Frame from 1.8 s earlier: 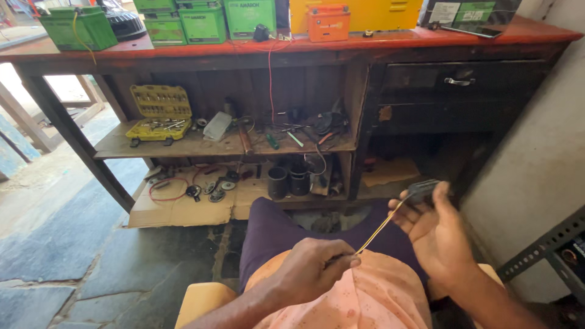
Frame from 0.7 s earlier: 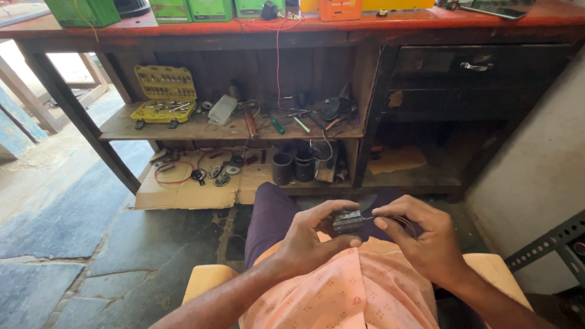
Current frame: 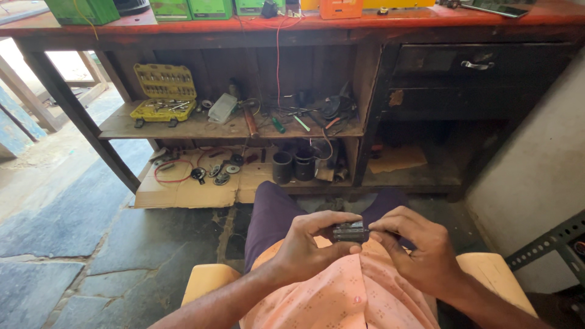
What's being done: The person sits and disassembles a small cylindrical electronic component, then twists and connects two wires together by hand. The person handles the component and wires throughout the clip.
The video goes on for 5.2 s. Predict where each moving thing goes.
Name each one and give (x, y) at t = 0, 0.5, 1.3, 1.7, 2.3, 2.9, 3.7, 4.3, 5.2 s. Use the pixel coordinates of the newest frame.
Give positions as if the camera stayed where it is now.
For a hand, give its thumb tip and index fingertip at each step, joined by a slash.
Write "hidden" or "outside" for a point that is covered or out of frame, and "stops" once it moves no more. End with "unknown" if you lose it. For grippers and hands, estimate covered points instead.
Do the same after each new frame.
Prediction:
black cylindrical electronic component with wires: (349, 231) (345, 218) (355, 230) (358, 243) (365, 261) (371, 264) (369, 259) stops
left hand: (359, 250)/(359, 218) (354, 235)/(355, 204) (353, 245)/(368, 218) (356, 258)/(373, 232) (358, 279)/(384, 250) (367, 283)/(391, 247) stops
right hand: (375, 235)/(377, 225) (380, 223)/(383, 214) (377, 242)/(385, 226) (379, 253)/(383, 240) (383, 287)/(402, 257) (380, 291)/(397, 260) (382, 288)/(404, 253) (379, 284)/(393, 252) (381, 288)/(407, 275)

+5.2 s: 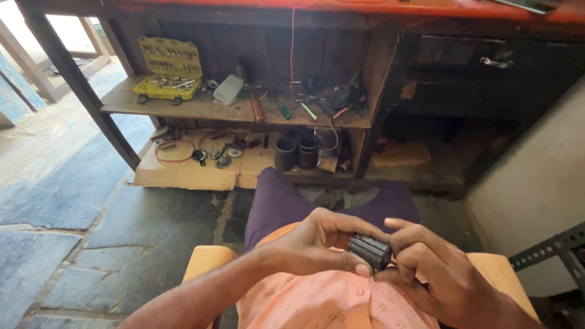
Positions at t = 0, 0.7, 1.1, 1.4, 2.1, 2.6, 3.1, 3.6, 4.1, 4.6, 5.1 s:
black cylindrical electronic component with wires: (369, 251) (369, 251) (368, 253) (368, 247) (368, 249) (366, 246) (364, 230) (367, 235) (366, 237) stops
left hand: (365, 272)/(387, 242) (365, 271)/(388, 240) (364, 272)/(385, 240) (364, 267)/(384, 236) (366, 270)/(385, 239) (364, 268)/(382, 236) (359, 244)/(378, 216) (359, 242)/(381, 220) stops
right hand: (378, 281)/(406, 270) (378, 277)/(396, 246) (378, 281)/(392, 248) (376, 273)/(404, 248) (378, 273)/(395, 246) (375, 270)/(394, 250) (399, 237)/(382, 216) (390, 239)/(378, 223) (390, 242)/(376, 224) (390, 244)/(376, 230) (385, 244)/(373, 229)

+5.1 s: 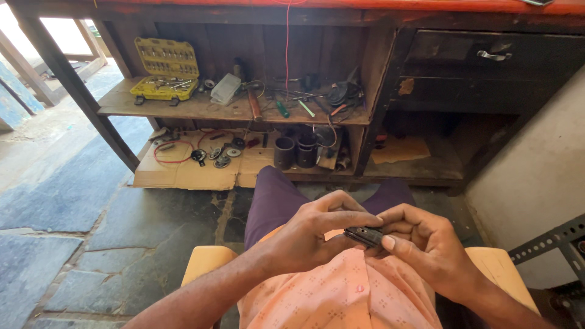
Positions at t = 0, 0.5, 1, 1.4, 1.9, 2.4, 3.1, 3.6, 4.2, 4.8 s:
right hand: (386, 240)/(374, 225) (388, 242)/(377, 229) (392, 243)/(376, 222) (383, 242)/(373, 229) (389, 245)/(377, 230) (392, 243)/(376, 222) (383, 244)/(373, 228) (386, 244)/(375, 230) (383, 247)/(376, 232) (397, 248)/(375, 226)

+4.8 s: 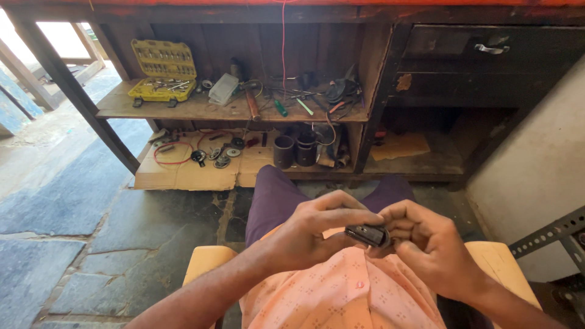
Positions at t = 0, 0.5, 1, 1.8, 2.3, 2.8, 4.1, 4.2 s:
black cylindrical electronic component with wires: (367, 235) (356, 227) (357, 224) (354, 210) (354, 220) (348, 232) (343, 215) (287, 167)
left hand: (358, 241)/(379, 217) (347, 239)/(368, 212) (353, 240)/(367, 207) (352, 226)/(358, 195) (354, 229)/(366, 203) (360, 239)/(367, 235) (351, 207)/(353, 208) (288, 164)/(290, 166)
right hand: (397, 244)/(375, 223) (373, 246)/(368, 218) (377, 241)/(374, 212) (377, 239)/(388, 214) (376, 238)/(390, 212) (364, 260)/(370, 232) (402, 251)/(409, 223) (447, 223)/(460, 200)

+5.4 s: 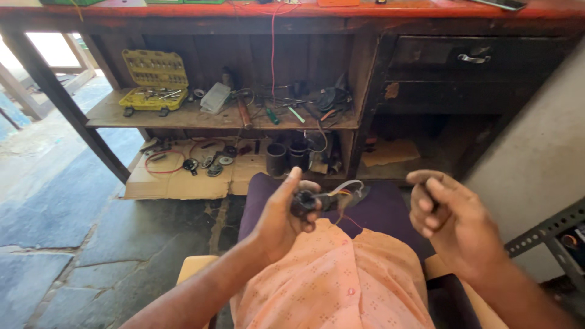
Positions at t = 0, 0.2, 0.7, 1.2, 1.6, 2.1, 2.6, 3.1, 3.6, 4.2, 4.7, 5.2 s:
black cylindrical electronic component with wires: (306, 203) (322, 220) (338, 249) (346, 245) (343, 254) (344, 254) (351, 255) (353, 255) (358, 249) (369, 238) (380, 232) (393, 232)
left hand: (293, 173)/(312, 189) (307, 181)/(333, 205) (324, 204)/(352, 231) (334, 217)/(356, 232) (321, 226)/(356, 229) (325, 221)/(351, 228) (330, 226)/(352, 231) (332, 227)/(353, 231) (338, 226)/(358, 227) (360, 247)/(374, 220) (380, 246)/(382, 213) (391, 250)/(384, 215)
right hand: (434, 183)/(411, 179) (380, 248)/(380, 216) (363, 263)/(362, 247) (373, 278)/(369, 267) (374, 287)/(368, 277) (376, 289)/(374, 277) (380, 287)/(385, 279) (373, 294)/(372, 284) (366, 291)/(376, 267) (371, 267)/(382, 240) (382, 267)/(377, 238) (399, 260)/(393, 242)

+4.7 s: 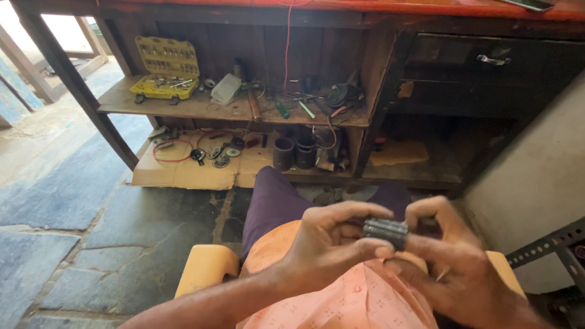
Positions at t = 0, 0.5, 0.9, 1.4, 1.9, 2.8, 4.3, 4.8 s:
black cylindrical electronic component with wires: (385, 232) (397, 233) (395, 236) (412, 234) (411, 250) (378, 212) stops
left hand: (384, 247)/(388, 213) (395, 251)/(389, 216) (403, 257)/(391, 219) (406, 260)/(393, 215) (415, 277)/(408, 253) (363, 208)/(377, 186) (353, 195)/(385, 203) (353, 196)/(385, 199)
right hand: (384, 268)/(382, 238) (402, 262)/(397, 243) (402, 261)/(392, 245) (440, 242)/(408, 230) (447, 257)/(396, 242) (399, 263)/(391, 224) (407, 258)/(415, 240) (405, 255)/(413, 239)

